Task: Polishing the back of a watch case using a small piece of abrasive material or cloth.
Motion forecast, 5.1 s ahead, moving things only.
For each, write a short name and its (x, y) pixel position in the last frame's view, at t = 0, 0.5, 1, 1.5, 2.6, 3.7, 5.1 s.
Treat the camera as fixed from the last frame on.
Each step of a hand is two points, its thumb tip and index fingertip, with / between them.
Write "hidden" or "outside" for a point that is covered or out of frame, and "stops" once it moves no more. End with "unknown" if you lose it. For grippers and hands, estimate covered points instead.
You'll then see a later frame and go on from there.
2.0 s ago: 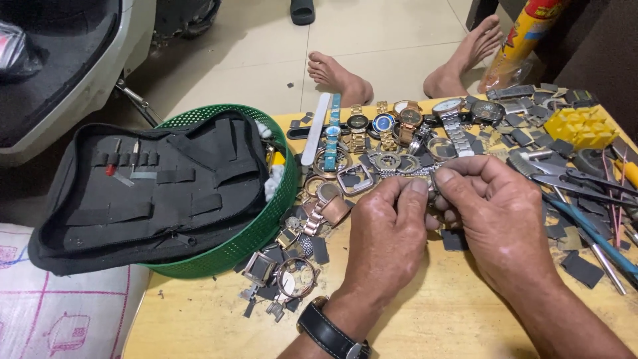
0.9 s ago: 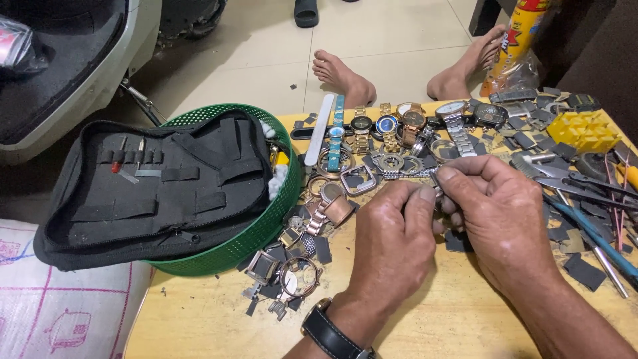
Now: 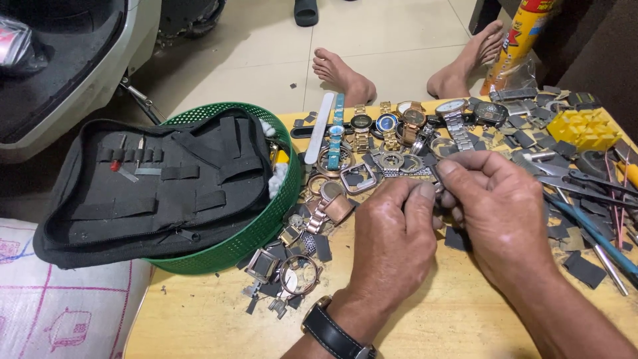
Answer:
round metal watch case ring: (438, 189) (433, 192) (433, 193) (431, 189) (425, 186) (420, 183) (428, 183)
small folded sandpaper piece: hidden hidden hidden hidden (429, 172) (431, 167) (443, 171)
left hand: (430, 193)/(438, 200) (423, 190)/(431, 196) (424, 191)/(431, 202) (422, 189)/(430, 199) (416, 184)/(429, 196) (405, 175)/(421, 193) (408, 170)/(423, 168)
right hand: (445, 176)/(447, 161) (442, 184)/(439, 172) (440, 184)/(439, 174) (439, 182)/(437, 170) (442, 176)/(430, 181) (441, 162)/(431, 194) (451, 161)/(439, 180)

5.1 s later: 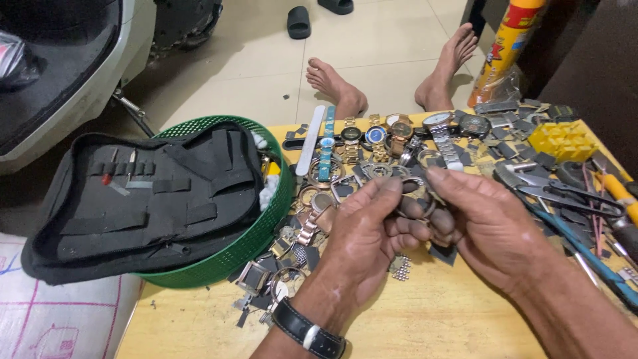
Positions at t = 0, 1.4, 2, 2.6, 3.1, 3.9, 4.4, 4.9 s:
round metal watch case ring: (415, 196) (443, 207) (450, 202) (480, 199) (439, 190) (421, 186) (434, 190) (432, 194)
small folded sandpaper piece: (430, 184) (449, 184) (470, 196) (494, 195) (461, 190) (423, 169) (435, 167) (433, 171)
left hand: (395, 184)/(410, 182) (429, 189)/(435, 198) (444, 186)/(449, 201) (475, 185)/(477, 191) (429, 174)/(439, 177) (410, 171)/(418, 173) (423, 180)/(430, 178) (424, 182)/(432, 187)
right hand: (437, 175)/(426, 194) (452, 174)/(440, 206) (475, 191)/(461, 209) (502, 187)/(498, 208) (462, 176)/(448, 192) (428, 155)/(423, 184) (444, 162)/(441, 188) (439, 163)/(437, 203)

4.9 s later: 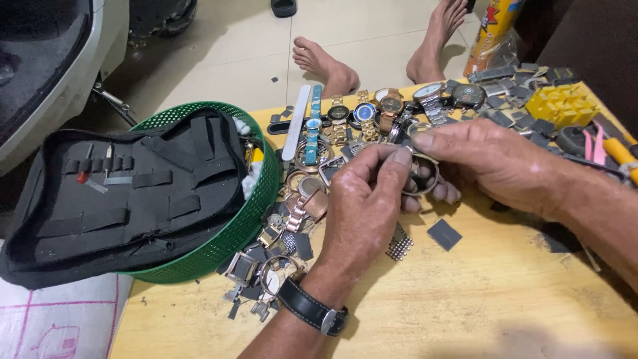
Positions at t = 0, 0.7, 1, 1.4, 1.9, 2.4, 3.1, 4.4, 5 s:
round metal watch case ring: (419, 173) (385, 165) (398, 155) (432, 159) (431, 168) (383, 141) (436, 156) stops
small folded sandpaper piece: (420, 148) (390, 143) (401, 132) (442, 136) (443, 146) (389, 118) (446, 135) (457, 153) (457, 155)
left hand: (407, 160)/(416, 165) (367, 149)/(381, 150) (378, 138)/(391, 141) (410, 141)/(422, 149) (412, 152)/(418, 162) (361, 126)/(373, 128) (420, 142)/(425, 143) (433, 149)/(436, 149) (425, 144)/(431, 153)
right hand: (425, 138)/(426, 181) (383, 131)/(386, 162) (395, 118)/(396, 149) (430, 122)/(439, 155) (430, 133)/(442, 163) (380, 106)/(380, 136) (442, 121)/(428, 138) (458, 141)/(460, 153) (457, 136)/(456, 138)

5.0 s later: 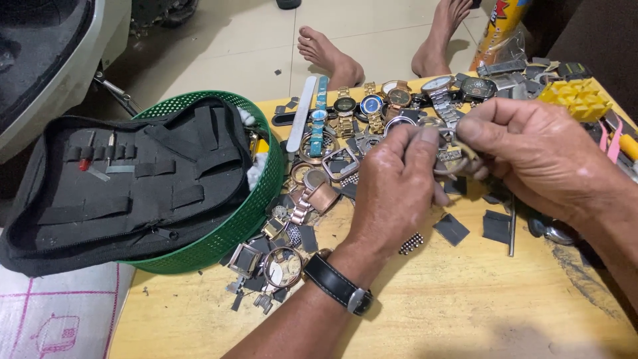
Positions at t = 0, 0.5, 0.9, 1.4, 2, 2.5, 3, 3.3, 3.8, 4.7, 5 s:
round metal watch case ring: (451, 156) (470, 173) (455, 167) (455, 168) (440, 157) (417, 170) (395, 181) stops
small folded sandpaper piece: (469, 153) (481, 155) hidden hidden hidden hidden hidden hidden hidden hidden hidden
watch movement with dark dial: (560, 234) (560, 234) (562, 227) (546, 215) (500, 141) (426, 126) (373, 127) (368, 131) (415, 151) (369, 148) (322, 157)
pink tweezers: (610, 140) (610, 140) (610, 140) (610, 140) (610, 140) (610, 140) (610, 140) (610, 140) (610, 140) (350, 120) (263, 113)
left hand: (437, 141)/(443, 150) (457, 156)/(461, 163) (445, 150)/(449, 154) (446, 154)/(449, 157) (435, 147)/(430, 123) (394, 152)/(394, 139) (382, 143)/(377, 100) (387, 139)/(372, 103) (425, 163)/(427, 126) (386, 154)/(385, 113) (333, 153)/(344, 136)
right hand: (469, 133)/(468, 136) (480, 141)/(482, 138) (572, 251)/(560, 219) (540, 233)/(545, 211) (530, 122)/(502, 118) (438, 131)/(439, 118) (431, 212)/(429, 199) (467, 219)/(455, 215) (487, 153)/(493, 146) (399, 128)/(376, 78) (321, 111)/(313, 108)

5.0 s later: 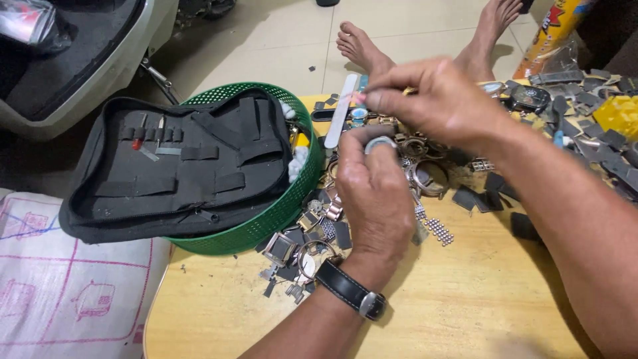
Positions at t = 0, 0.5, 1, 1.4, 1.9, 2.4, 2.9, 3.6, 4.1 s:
watch movement with dark dial: (381, 149) (396, 146) (411, 143) (423, 140) (423, 143) (431, 146) (428, 145) (431, 151) (430, 145)
pink tweezers: (357, 98) (311, 157) (353, 112) (469, 135) (474, 147) (467, 147) (469, 138) (469, 151) (496, 156)
small white cotton wad: (300, 156) (299, 160) (329, 119) (432, 136) (433, 139) (429, 142) (433, 134) (434, 147) (465, 155)
left hand: (381, 148)/(392, 132) (430, 163)/(429, 163) (427, 160)/(436, 156) (422, 140)/(428, 125) (423, 142)/(432, 134) (441, 160)/(426, 119) (434, 161)/(420, 122) (445, 167)/(428, 127) (440, 159)/(421, 123)
right hand: (370, 105)/(361, 102) (330, 162)/(319, 148) (371, 116)/(364, 107) (474, 150)/(471, 136) (471, 166)/(468, 146) (466, 165)/(464, 148) (469, 158)/(469, 142) (471, 168)/(470, 158) (501, 173)/(499, 161)

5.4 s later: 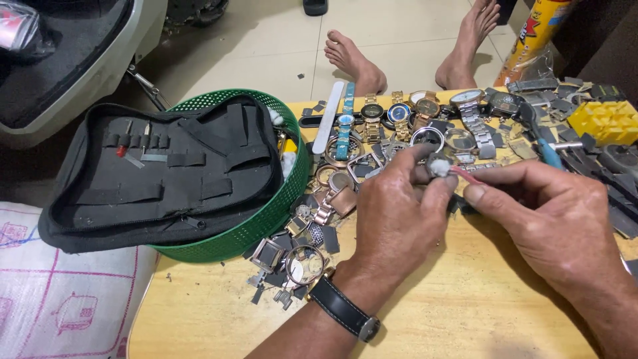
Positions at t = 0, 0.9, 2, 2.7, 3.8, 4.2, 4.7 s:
pink tweezers: (469, 177) (464, 168) (478, 172) (474, 173) (466, 173) (468, 175) (484, 174)
small white cotton wad: (440, 168) (438, 156) (448, 157) (444, 159) stops
left hand: (445, 183)/(428, 144) (445, 186)/(427, 144) (448, 187)/(432, 147) (444, 182)/(423, 143) (446, 185)/(430, 144) (442, 182)/(431, 140) (427, 163)/(430, 143)
right hand: (475, 199)/(478, 184) (467, 187)/(471, 171) (478, 190)/(483, 173) (477, 191)/(481, 175) (470, 193)/(475, 177) (472, 195)/(477, 178) (481, 196)/(486, 169)

